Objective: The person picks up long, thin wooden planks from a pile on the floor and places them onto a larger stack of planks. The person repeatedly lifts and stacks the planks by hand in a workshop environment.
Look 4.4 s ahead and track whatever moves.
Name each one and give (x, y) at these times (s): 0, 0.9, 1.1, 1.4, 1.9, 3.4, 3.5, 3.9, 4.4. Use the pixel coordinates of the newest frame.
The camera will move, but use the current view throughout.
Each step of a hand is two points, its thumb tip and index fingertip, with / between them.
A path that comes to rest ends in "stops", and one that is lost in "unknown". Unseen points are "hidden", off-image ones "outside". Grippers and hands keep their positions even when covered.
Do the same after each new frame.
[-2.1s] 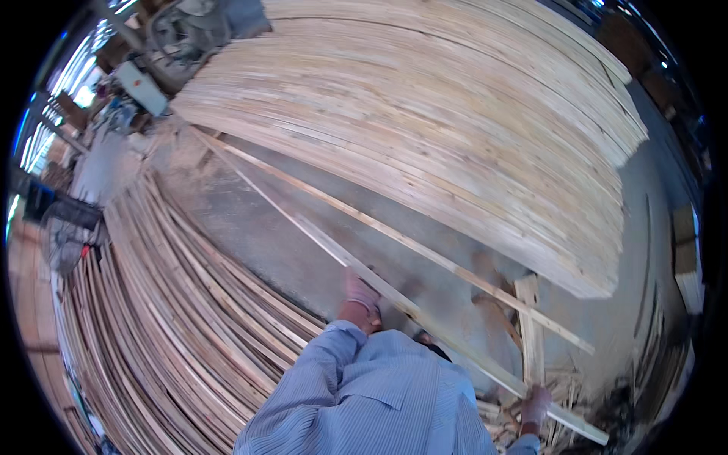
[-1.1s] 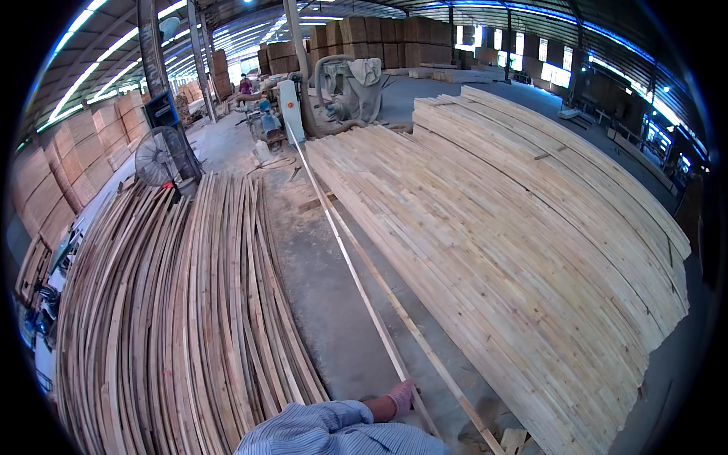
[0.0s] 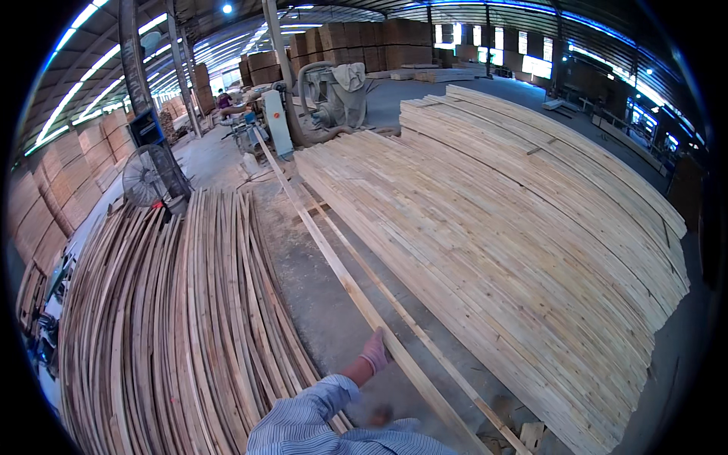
long thin wooden plank: (355, 293) (330, 256) (338, 258) (340, 250) (343, 220) hidden hidden hidden hidden
long thin wooden plank: (398, 307) (398, 307) (398, 307) (398, 307) (398, 307) (434, 360) (427, 402) (452, 438) (414, 393)
left hand: (381, 327)/(394, 331) (397, 363)/(403, 371) (380, 339)/(386, 343) (361, 313)/(368, 318) (354, 414)/(353, 409) (394, 387)/(399, 389) (399, 389)/(399, 382) (409, 393)/(408, 382) (405, 385)/(414, 391)
right hand: outside (397, 373)/(413, 366) (422, 383)/(438, 373) outside outside outside outside outside outside

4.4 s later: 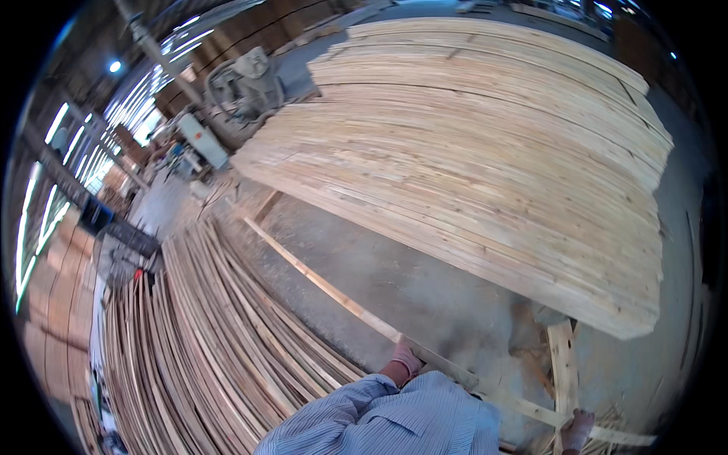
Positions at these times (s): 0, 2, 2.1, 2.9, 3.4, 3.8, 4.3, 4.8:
long thin wooden plank: (404, 341) (292, 262) (289, 259) (309, 254) (271, 227) (271, 188) hidden hidden
left hand: (405, 333)/(418, 335) (354, 284)/(363, 285) (351, 280)/(359, 280) (386, 306)/(393, 313) (312, 264)/(321, 266) (345, 254)/(338, 250) (429, 259)/(430, 262) (442, 266)/(439, 270)
right hand: (568, 423)/(574, 415) (555, 419)/(574, 396) (553, 418)/(570, 398) (401, 328)/(411, 318) (479, 398)/(490, 400) (488, 410)/(494, 416) (523, 321)/(528, 323) (535, 333)/(537, 335)

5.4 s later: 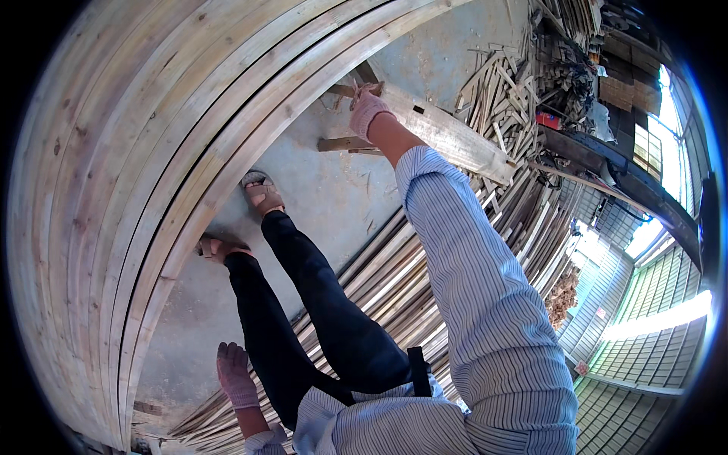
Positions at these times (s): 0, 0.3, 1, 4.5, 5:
bundle of wooden planks: (222, 165) (222, 165) (224, 213) (289, 267) (240, 320)
wooden sawhorse bench: (446, 134) (454, 125) (421, 90) stops
left hand: (224, 356)/(225, 344) (225, 351)/(226, 339) (145, 315)/(145, 286) unknown
right hand: (370, 127)/(367, 119) (375, 109)/(374, 105) (226, 242)/(201, 222) (221, 308)/(225, 278) (268, 295)/(260, 276)

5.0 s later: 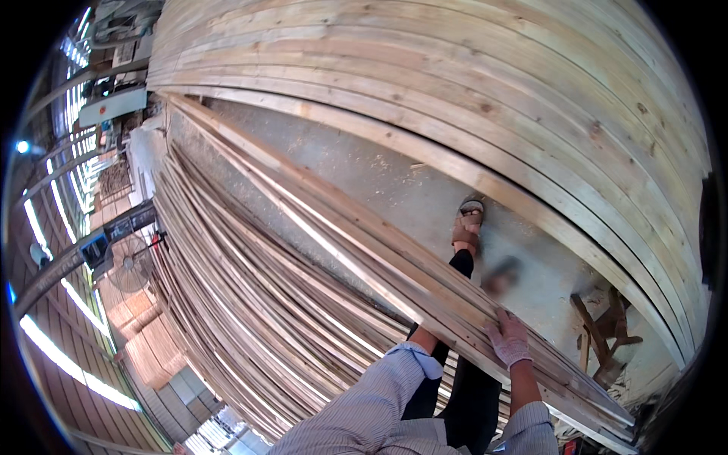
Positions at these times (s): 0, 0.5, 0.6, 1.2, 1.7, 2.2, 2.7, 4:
bundle of wooden planks: (398, 267) (388, 261) (384, 256) (388, 239) (405, 261) (431, 353) stops
long thin wooden plank: hidden hidden hidden hidden (412, 277) (472, 317) (429, 353) (314, 318)
right hand: (490, 327)/(500, 311) (503, 311)/(507, 305) (499, 318)/(508, 311) (508, 307)/(523, 292) (497, 407)/(511, 401) (451, 418)/(465, 409) outside (553, 446)/(558, 438)

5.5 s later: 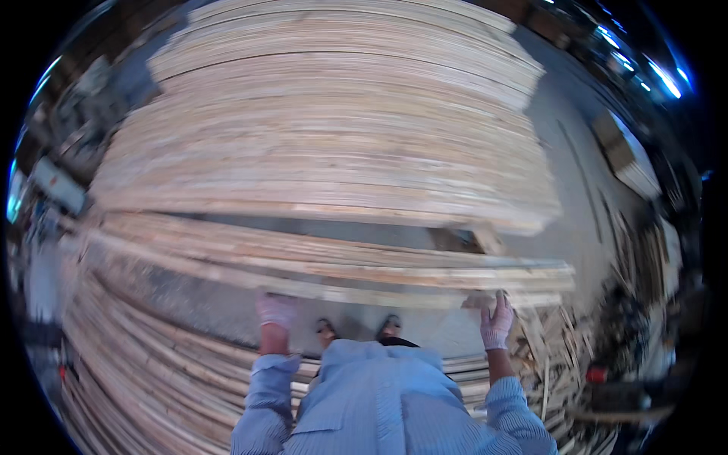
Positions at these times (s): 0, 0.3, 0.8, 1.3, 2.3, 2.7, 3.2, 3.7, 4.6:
long thin wooden plank: (324, 292) (376, 293) (259, 289) (171, 289) (149, 269) (142, 254) (128, 233) hidden hidden
long thin wooden plank: hidden hidden hidden hidden hidden hidden hidden (370, 272) (293, 279)
left hand: (263, 285)/(276, 271) (256, 283)/(269, 272) (256, 288)/(266, 278) (224, 282)/(234, 275) (294, 289)/(302, 290) (212, 275)/(221, 272) (247, 312)/(250, 315) (290, 377)/(294, 384) (306, 350)/(306, 349)
right hand: (485, 308)/(499, 292) (526, 331)/(540, 319) (540, 304)/(545, 286) (548, 316)/(553, 306) (317, 303)/(324, 285) (406, 321)/(415, 314) (443, 345)/(443, 344) (443, 288)/(446, 278) (457, 294)/(459, 295)

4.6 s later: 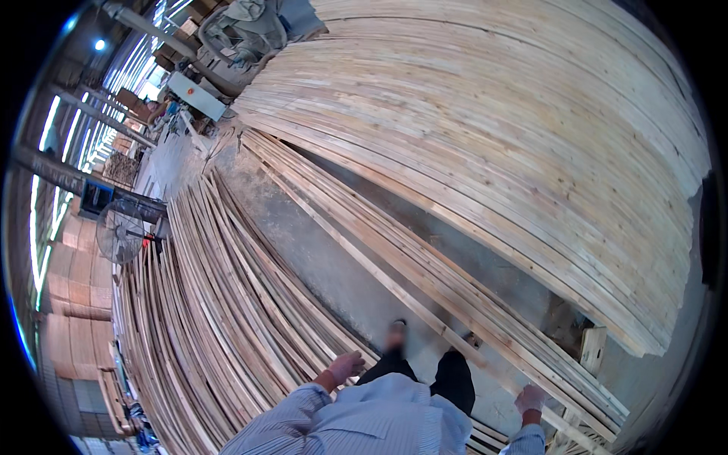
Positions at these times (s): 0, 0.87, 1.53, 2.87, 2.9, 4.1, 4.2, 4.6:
long thin wooden plank: (392, 287) (334, 276) (313, 266) (287, 246) (286, 246) (313, 292) (322, 294) (317, 287)
left hand: (360, 362)/(361, 360) (370, 309)/(378, 310) (356, 306)/(359, 305) (341, 288)/(341, 286) (341, 288)/(340, 286) (320, 293)/(338, 286) (319, 281)/(335, 284) (291, 262)/(310, 264)
right hand: (522, 395)/(525, 395) (500, 445)/(506, 439) (510, 413)/(514, 411) (485, 407)/(492, 405) (484, 407)/(492, 405) (427, 398)/(429, 385) (422, 408)/(430, 392) outside/(551, 437)

